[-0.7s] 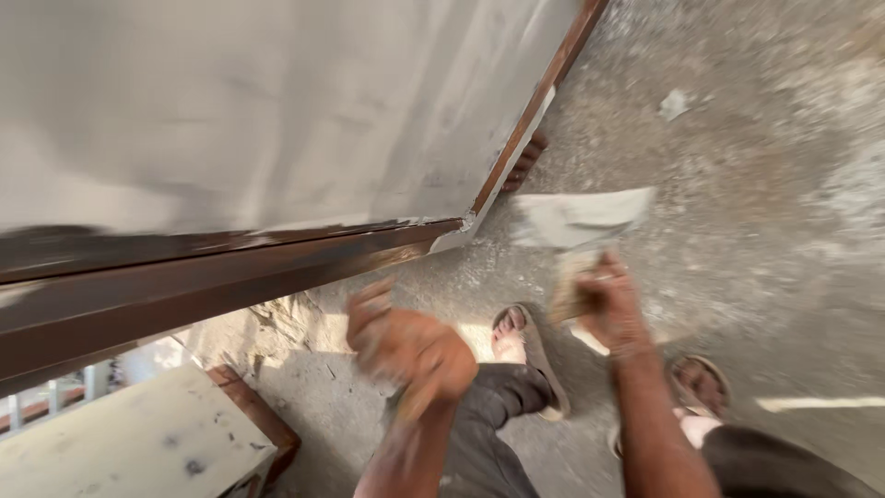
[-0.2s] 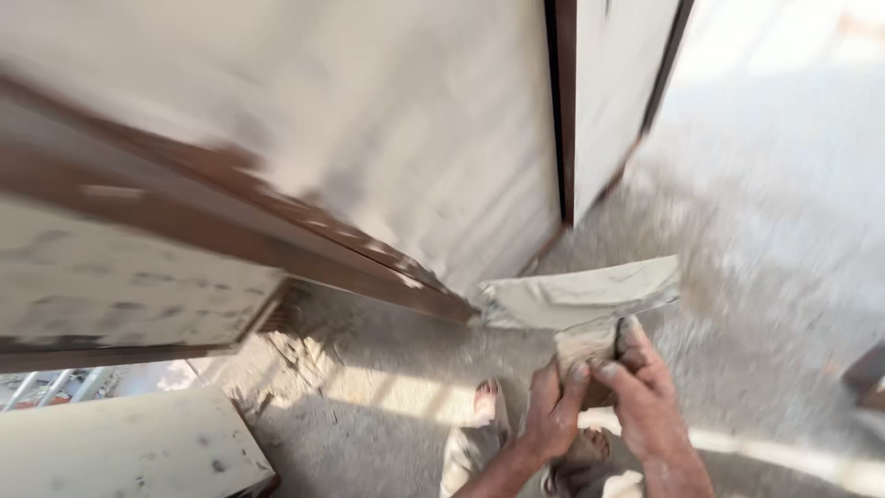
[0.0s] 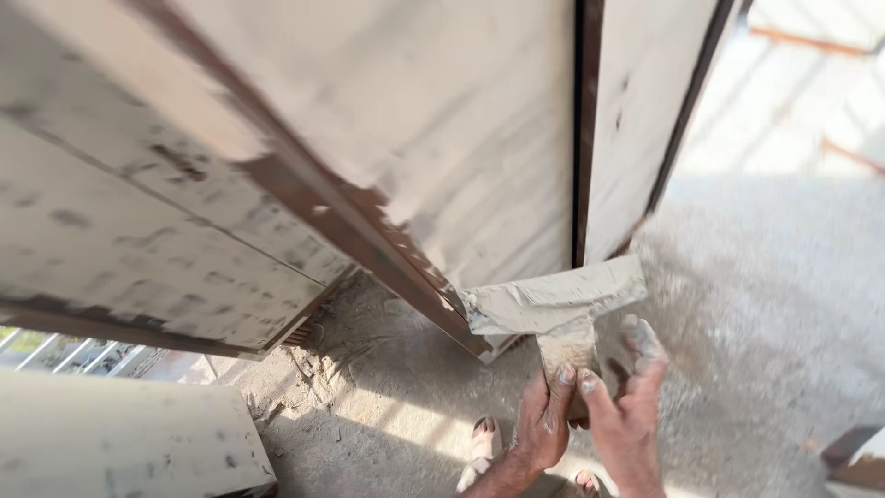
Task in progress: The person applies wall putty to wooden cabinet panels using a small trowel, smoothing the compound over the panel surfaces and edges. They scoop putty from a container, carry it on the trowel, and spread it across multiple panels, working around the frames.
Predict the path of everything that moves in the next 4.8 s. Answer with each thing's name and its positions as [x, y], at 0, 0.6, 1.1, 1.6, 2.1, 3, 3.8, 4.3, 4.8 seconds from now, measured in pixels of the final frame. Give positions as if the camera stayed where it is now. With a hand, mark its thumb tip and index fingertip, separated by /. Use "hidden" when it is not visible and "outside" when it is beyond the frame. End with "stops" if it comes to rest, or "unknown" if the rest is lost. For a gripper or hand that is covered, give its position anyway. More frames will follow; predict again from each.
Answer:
putty-covered T-shaped trowel: [559, 311] [402, 278] [480, 208] [572, 126] outside [71, 90] outside outside outside
left hand: [565, 365]/[584, 360] [465, 334]/[461, 291] unknown
right hand: [589, 378]/[620, 339] [504, 284]/[492, 231] unknown

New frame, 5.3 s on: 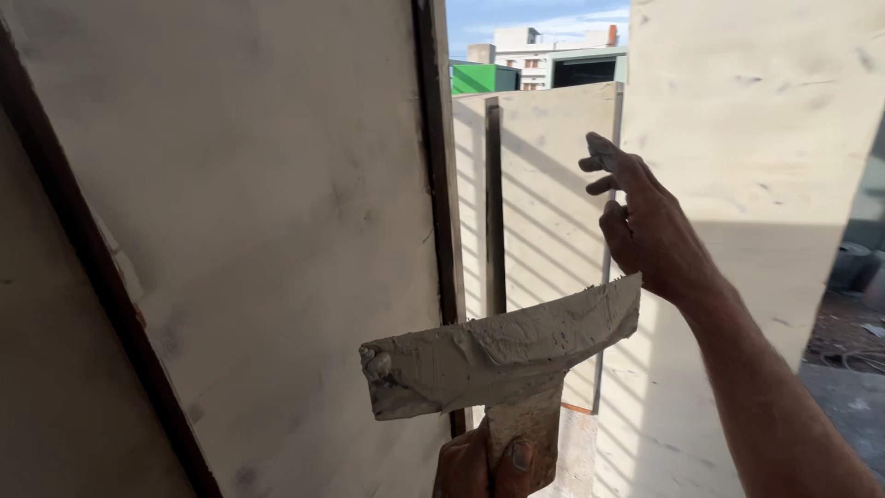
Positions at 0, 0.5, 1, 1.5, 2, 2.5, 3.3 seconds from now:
putty-covered T-shaped trowel: [512, 362] [401, 331] [445, 316] [444, 302] [447, 297] [548, 252] [542, 39]
left hand: [519, 437]/[517, 400] [437, 377]/[416, 360] [472, 369]/[458, 346] [468, 361]/[456, 340] [471, 352]/[460, 327] [531, 319]/[539, 321] [504, 186]/[470, 220]
right hand: [620, 211]/[603, 138] [478, 28]/outside [503, 8]/outside [498, 22]/outside [507, 25]/outside [589, 238]/[554, 190] [562, 107]/[561, 81]

